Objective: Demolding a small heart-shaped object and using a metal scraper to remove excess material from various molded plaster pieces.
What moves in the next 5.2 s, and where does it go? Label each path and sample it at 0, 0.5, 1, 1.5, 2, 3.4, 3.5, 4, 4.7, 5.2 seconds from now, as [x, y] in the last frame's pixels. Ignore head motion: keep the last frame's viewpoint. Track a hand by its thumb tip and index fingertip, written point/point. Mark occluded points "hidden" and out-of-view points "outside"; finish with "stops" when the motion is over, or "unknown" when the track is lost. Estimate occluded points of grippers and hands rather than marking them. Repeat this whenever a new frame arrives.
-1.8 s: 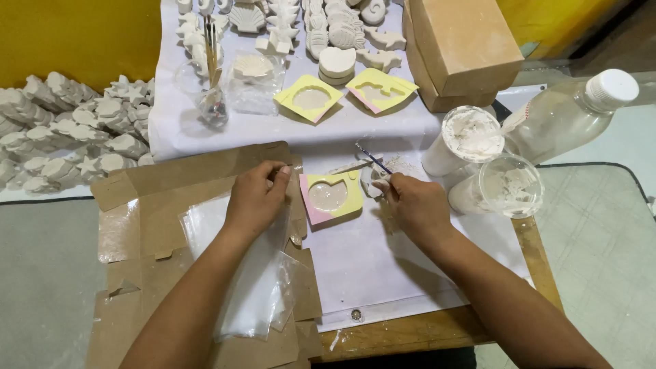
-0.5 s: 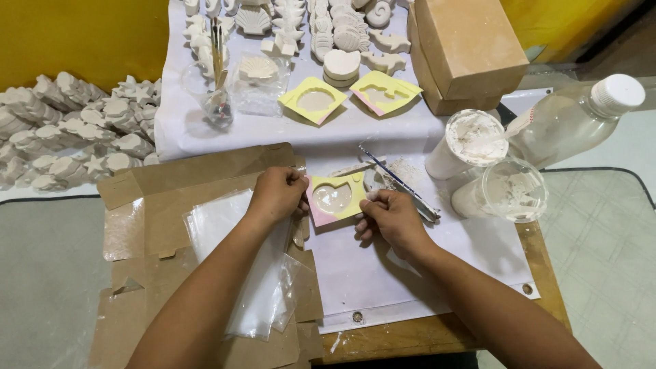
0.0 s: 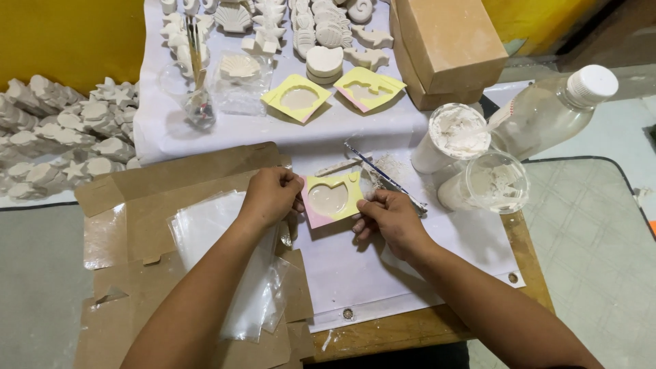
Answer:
yellow and pink heart-shaped mold: [333, 198] [408, 217] [478, 233] [492, 232] [503, 236] [488, 235] stops
plaster-coated wooden stick: [336, 166] [336, 166] [336, 166] [336, 166] [336, 166] [336, 166] [336, 166] [329, 175] [308, 194] [373, 169]
small plaster-crusted sandpaper roll: [367, 181] [367, 181] [367, 181] [367, 181] [367, 181] [371, 182] [368, 181] [306, 171] [289, 157] [289, 159]
thin blue paintbrush: [381, 172] [381, 172] [381, 172] [381, 172] [381, 172] [384, 161] [383, 159] [355, 161] stops
left hand: [301, 185]/[301, 187] [375, 197]/[375, 198] [454, 212]/[445, 212] [474, 224]/[463, 223] [475, 229]/[465, 228] [364, 189]/[366, 184] [360, 189]/[360, 185] [309, 174]/[306, 172] [276, 153]/[279, 155] [275, 158]/[279, 159]
right hand: [357, 205]/[352, 208] [438, 223]/[432, 228] [509, 238]/[507, 242] [522, 234]/[516, 237] [541, 236]/[531, 240] [407, 186]/[411, 184] [408, 184]/[411, 179] [356, 179]/[341, 170] [318, 200]/[319, 202] [384, 179]/[381, 183]

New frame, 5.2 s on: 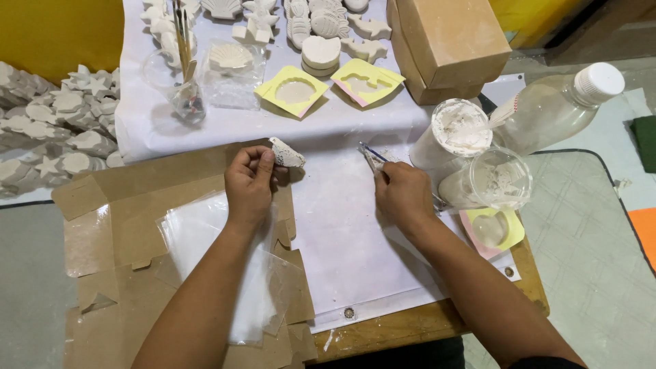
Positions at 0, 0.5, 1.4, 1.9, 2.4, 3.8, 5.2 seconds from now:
plaster-coated wooden stick: [372, 164] [381, 186] [365, 185] [388, 155] [416, 189] stops
small plaster-crusted sandpaper roll: [287, 155] [294, 157] [294, 160] [302, 171] [303, 170] [307, 174] [303, 160]
left hand: [272, 153]/[276, 155] [277, 157]/[281, 159] [282, 160]/[286, 160] [295, 168]/[296, 163] [294, 171]/[290, 154] [306, 180]/[311, 168] [304, 169]/[303, 159]
right hand: [385, 174]/[382, 179] [392, 201]/[392, 202] [375, 195]/[376, 195] [401, 173]/[402, 162] [345, 179]/[341, 164] [384, 158]/[403, 176] [360, 153]/[369, 159]

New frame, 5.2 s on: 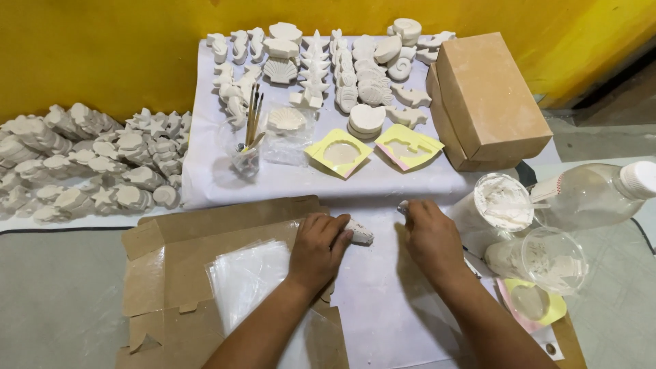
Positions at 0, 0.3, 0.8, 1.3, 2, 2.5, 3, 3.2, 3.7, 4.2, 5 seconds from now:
white plaster spiral shell: [367, 117] [367, 117] [367, 117] [367, 117] [361, 119] [313, 216] [314, 212] [315, 213] [291, 209] [292, 206] [302, 225]
white plaster spiral shell: [365, 130] [365, 130] [365, 130] [365, 130] [365, 130] [365, 130] [357, 121] [356, 126] [342, 203] [324, 239] [336, 243]
left hand: [350, 231]/[347, 220] [347, 229]/[343, 216] [318, 224]/[318, 237] [318, 219]/[317, 243] [313, 217]/[318, 228] [292, 210]/[329, 209] [287, 206]/[317, 197] [287, 208]/[319, 195] [267, 215]/[288, 188] [277, 220]/[289, 188] [276, 234]/[313, 199]
right hand: [402, 217]/[410, 224] [405, 223]/[414, 235] [383, 228]/[384, 230] [385, 225]/[386, 206] [356, 122]/[375, 112] [314, 241]/[318, 193] [344, 122]/[367, 113] [343, 119]/[370, 111] [331, 215]/[338, 183] [335, 259]/[321, 223] [383, 229]/[383, 219]

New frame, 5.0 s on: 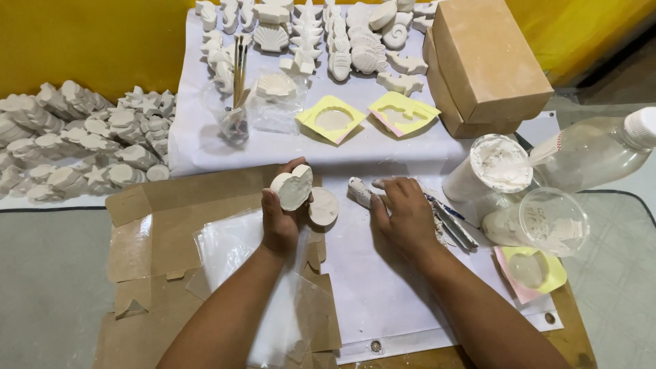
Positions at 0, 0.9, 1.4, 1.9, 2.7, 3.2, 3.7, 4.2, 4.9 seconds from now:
gray metal scraper: [453, 231] [447, 218] [445, 212] [442, 202] [415, 211] [418, 204] [419, 207] [417, 212] [417, 213]
white plaster spiral shell: [292, 188] [322, 184] [368, 224] [365, 228] [374, 224] [374, 227] [374, 228] [384, 225] [379, 231]
left hand: [263, 192]/[303, 160] [304, 184]/[333, 160] [352, 219]/[376, 211] [346, 217]/[380, 206] [398, 244]/[359, 200] [397, 243]/[363, 198] [396, 245]/[363, 198] [383, 231]/[378, 215] [357, 219]/[386, 213]
right hand: [376, 194]/[377, 183] [415, 191]/[412, 189] [452, 228]/[454, 217] [454, 213]/[456, 203] [416, 202]/[402, 200] [416, 203]/[405, 204] [397, 217]/[406, 212] [387, 218]/[394, 213] [397, 215]/[400, 218]

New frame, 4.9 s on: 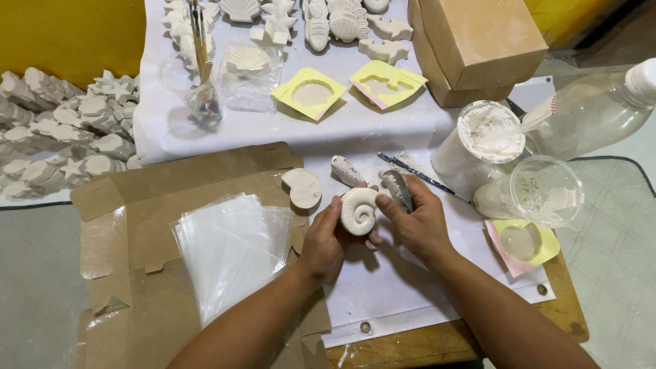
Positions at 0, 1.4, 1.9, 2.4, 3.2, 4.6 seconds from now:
gray metal scraper: [397, 190] [403, 185] [405, 186] [388, 187] [370, 208] [367, 210]
white plaster spiral shell: [360, 211] [353, 215] [350, 210] [343, 213] stops
left hand: [336, 200]/[367, 192] [334, 197]/[361, 203] [350, 207]/[353, 185] [328, 197]/[367, 199] [322, 194]/[356, 189] [323, 195]/[351, 184]
right hand: [377, 193]/[380, 196] [394, 185]/[410, 174] [391, 185]/[405, 175] [390, 194]/[393, 191] [369, 215]/[368, 210] [367, 219]/[366, 215]

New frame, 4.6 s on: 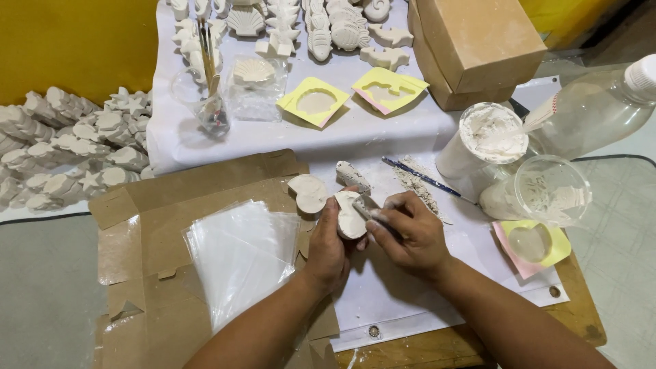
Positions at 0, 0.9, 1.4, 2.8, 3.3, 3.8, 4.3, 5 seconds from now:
gray metal scraper: [372, 212] [376, 216] [362, 225] [365, 213] [366, 212] [367, 214] [378, 205] [377, 211]
white plaster spiral shell: [351, 215] [349, 222] [350, 219] [352, 224] [355, 224] [357, 225] [362, 220] [363, 208]
left hand: [329, 199]/[356, 188] [334, 205]/[361, 196] [323, 199]/[366, 194] [330, 200]/[374, 199] [341, 201]/[371, 196] [347, 204]/[377, 195] [346, 204]/[365, 186] [358, 215]/[363, 184]
right hand: [372, 221]/[371, 217] [374, 226]/[375, 220] [369, 237]/[368, 232] [370, 225]/[367, 221] [375, 225]/[372, 222] [372, 227]/[368, 224] [380, 215]/[378, 217] [378, 224]/[378, 220]

